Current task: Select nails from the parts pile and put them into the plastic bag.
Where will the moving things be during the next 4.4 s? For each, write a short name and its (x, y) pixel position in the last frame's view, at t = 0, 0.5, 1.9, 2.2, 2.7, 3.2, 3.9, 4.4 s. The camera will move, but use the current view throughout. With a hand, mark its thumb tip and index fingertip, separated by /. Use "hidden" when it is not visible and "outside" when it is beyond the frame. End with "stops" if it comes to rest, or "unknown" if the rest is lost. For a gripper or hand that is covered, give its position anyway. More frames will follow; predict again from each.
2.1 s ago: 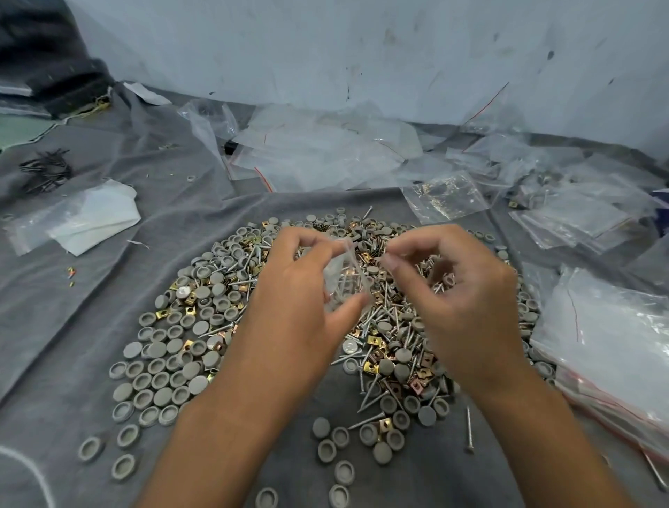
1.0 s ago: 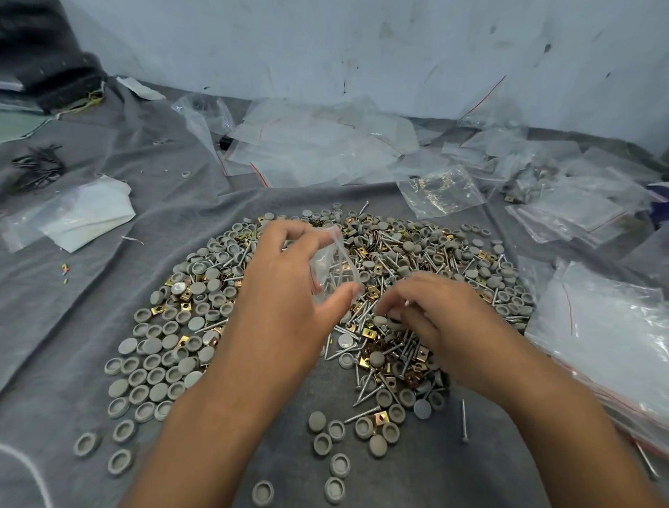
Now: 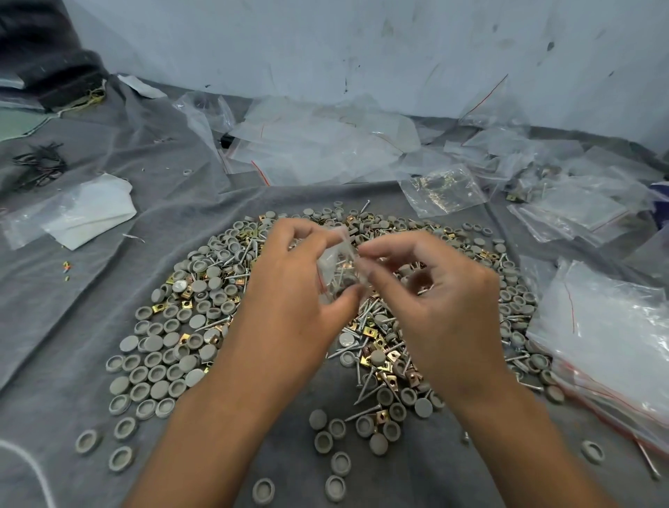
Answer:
clear zip bag filled with nails and parts: (339, 268) (305, 245) (310, 255) (313, 257) (323, 261) (317, 263) (310, 254) (309, 254)
left hand: (370, 284)/(355, 228) (333, 260)/(307, 200) (337, 271)/(314, 213) (340, 270)/(315, 211) (351, 282)/(331, 217) (346, 281)/(335, 224) (339, 269)/(311, 207) (338, 267)/(313, 208)
right hand: (360, 261)/(364, 249) (333, 333)/(334, 319) (343, 335)/(330, 316) (347, 337)/(336, 320) (358, 243)/(349, 242) (324, 259)/(326, 243) (318, 375)/(310, 357) (317, 373)/(326, 364)

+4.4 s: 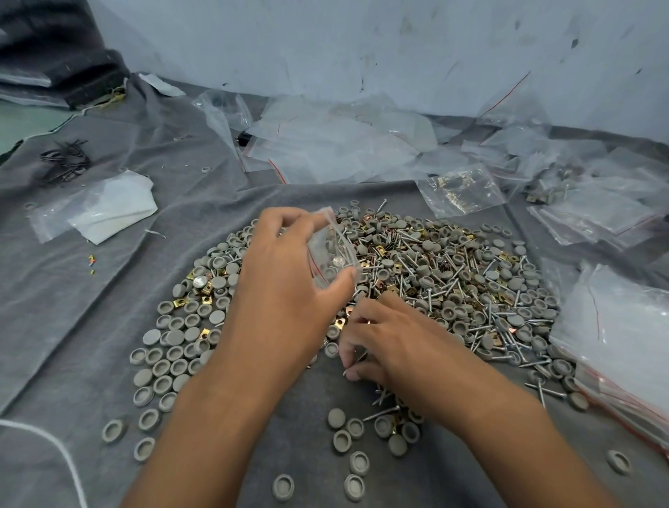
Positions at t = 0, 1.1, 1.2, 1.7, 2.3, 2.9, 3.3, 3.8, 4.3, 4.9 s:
clear zip bag filled with nails and parts: (331, 252) (347, 262) (347, 262) (341, 258) (340, 258) (337, 257) (336, 257) (336, 257) (346, 263) (327, 240)
steel nail: hidden hidden hidden hidden (360, 361) (353, 346) (363, 340) (374, 296) (389, 235) hidden
left hand: (361, 266)/(335, 206) (378, 281)/(361, 220) (376, 280)/(359, 220) (370, 277)/(348, 213) (373, 275)/(346, 208) (368, 274)/(345, 210) (366, 273)/(341, 212) (370, 273)/(344, 208) (374, 282)/(356, 217) (360, 259)/(332, 195)
right hand: (336, 372)/(344, 363) (363, 261)/(368, 249) (355, 264)/(367, 251) (377, 387)/(362, 362) (360, 352)/(355, 351) (356, 349)/(349, 335) (369, 343)/(363, 337) (370, 312)/(374, 328) (379, 241)/(381, 240) (418, 254)/(419, 247)

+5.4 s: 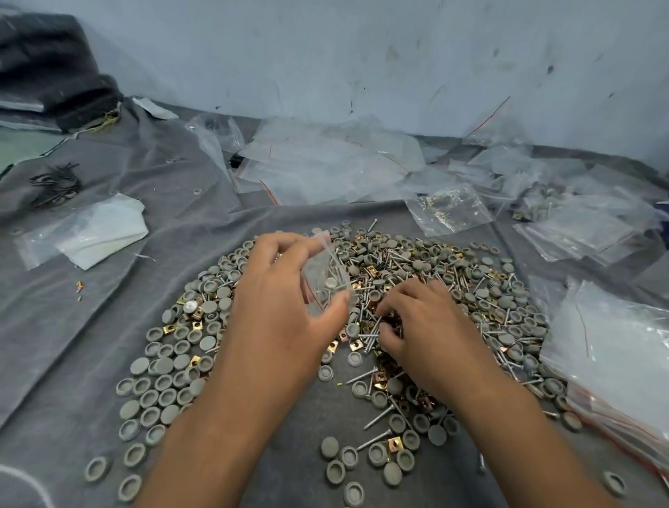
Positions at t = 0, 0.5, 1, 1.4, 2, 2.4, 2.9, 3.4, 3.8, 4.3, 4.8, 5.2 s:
clear zip bag filled with nails and parts: (325, 277) (326, 279) (336, 285) (339, 287) (342, 291) (339, 288) (341, 288) (333, 283) (330, 283) (323, 277) stops
small brass clips: hidden hidden (386, 282) (368, 292) (361, 289) (358, 294) hidden hidden hidden hidden hidden hidden
small copper clip: hidden hidden hidden hidden hidden hidden hidden hidden hidden hidden (351, 337) (355, 308)
left hand: (355, 293)/(333, 233) (356, 295)/(334, 233) (362, 301)/(345, 242) (365, 308)/(354, 248) (360, 318)/(363, 255) (355, 307)/(352, 249) (364, 312)/(360, 251) (364, 294)/(339, 233) (360, 295)/(336, 231) (354, 290)/(330, 230) (347, 289)/(323, 229) (345, 288)/(321, 230)
right hand: (374, 315)/(369, 300) (381, 308)/(380, 309) (390, 277)/(388, 278) (371, 289)/(365, 284) (363, 294)/(356, 279) (360, 305)/(358, 289) (347, 296)/(362, 282) (390, 312)/(379, 299) (370, 305)/(365, 289) (357, 300)/(346, 291) (336, 342)/(341, 325) (344, 323)/(347, 323)

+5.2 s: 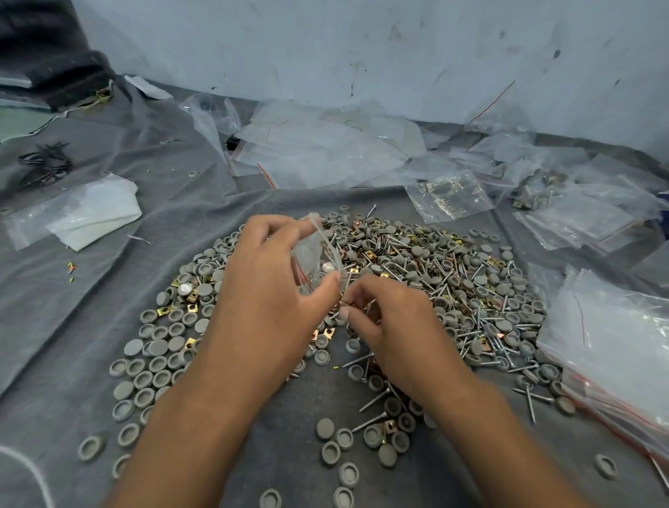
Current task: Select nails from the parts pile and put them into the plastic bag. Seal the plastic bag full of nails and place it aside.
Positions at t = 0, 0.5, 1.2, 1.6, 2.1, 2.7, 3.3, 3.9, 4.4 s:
clear zip bag filled with nails and parts: (316, 258) (320, 263) (308, 252) (304, 252) (320, 262) (379, 312) (365, 293) (365, 305) (362, 315)
small copper clip: (353, 292) (360, 240) hidden hidden hidden hidden hidden hidden hidden
left hand: (344, 271)/(320, 211) (348, 280)/(328, 217) (337, 265)/(312, 208) (330, 263)/(306, 206) (346, 282)/(337, 223) (340, 266)/(384, 245) (364, 235)/(336, 216) (388, 262)/(350, 220) (385, 266)/(347, 221)
right hand: (341, 307)/(345, 307) (365, 247)/(363, 238) (347, 276)/(340, 271) (313, 329)/(304, 320) (341, 258)/(336, 247) (386, 241)/(371, 219) (400, 255)/(390, 255) (385, 258)/(374, 260) (388, 261)/(374, 263)

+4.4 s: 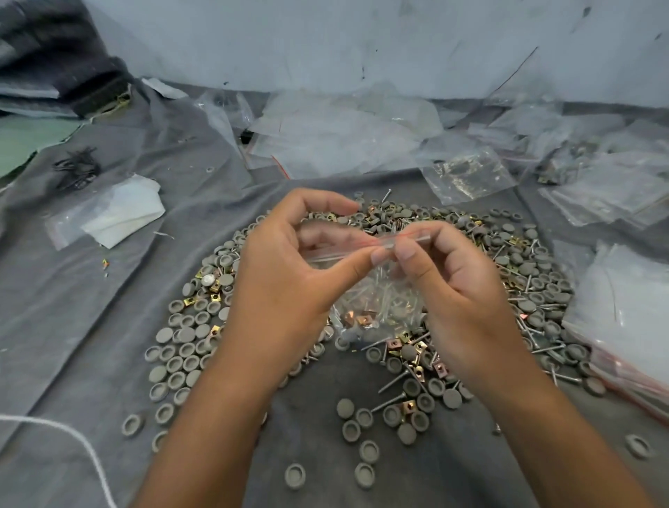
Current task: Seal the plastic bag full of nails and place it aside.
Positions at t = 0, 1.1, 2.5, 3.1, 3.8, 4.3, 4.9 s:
clear zip bag filled with nails and parts: (374, 296) (386, 287) (391, 292) (393, 289) (399, 290) (414, 276) hidden
left hand: (395, 248)/(356, 204) (389, 247)/(360, 208) (383, 245)/(358, 207) (385, 247)/(336, 216) (385, 245)/(342, 218) (376, 237)/(349, 199) (352, 218)/(340, 193)
right hand: (399, 243)/(385, 245) (406, 241)/(394, 240) (400, 248)/(421, 208) (417, 243)/(456, 209) (433, 242)/(446, 213) (429, 235)/(427, 214) (643, 208)/(638, 193)

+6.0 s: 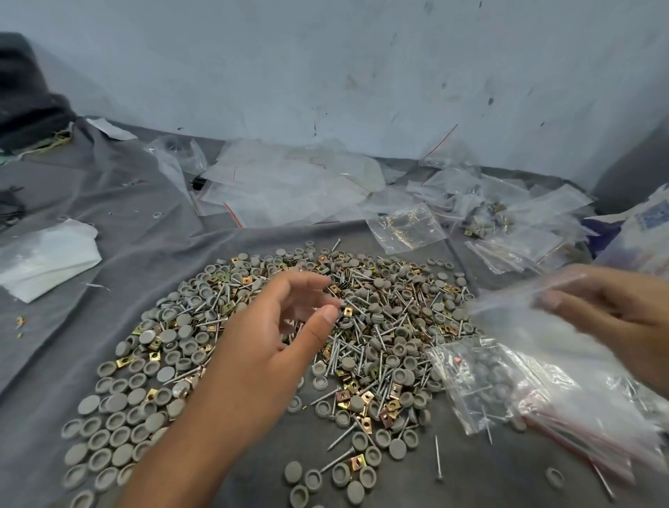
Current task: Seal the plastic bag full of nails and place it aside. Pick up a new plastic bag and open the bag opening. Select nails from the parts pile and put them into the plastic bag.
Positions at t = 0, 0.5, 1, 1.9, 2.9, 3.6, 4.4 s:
small clear zip bag: (523, 314) (351, 320) (344, 320) (322, 291) (298, 289) (317, 307) (287, 301)
grey plastic cap: hidden hidden hidden hidden (317, 364) (332, 308) hidden
left hand: (334, 306)/(333, 282) (323, 310)/(320, 300) (337, 316)/(332, 297) (278, 290)/(293, 267) (316, 323)/(291, 270) (327, 338)/(327, 285) (309, 318)/(295, 266)
right hand: (550, 301)/(533, 296) (338, 307)/(370, 310) (361, 301)/(345, 313) (311, 375)/(305, 351) (310, 365)/(310, 354) (329, 307)/(333, 275) (284, 404)/(282, 388)

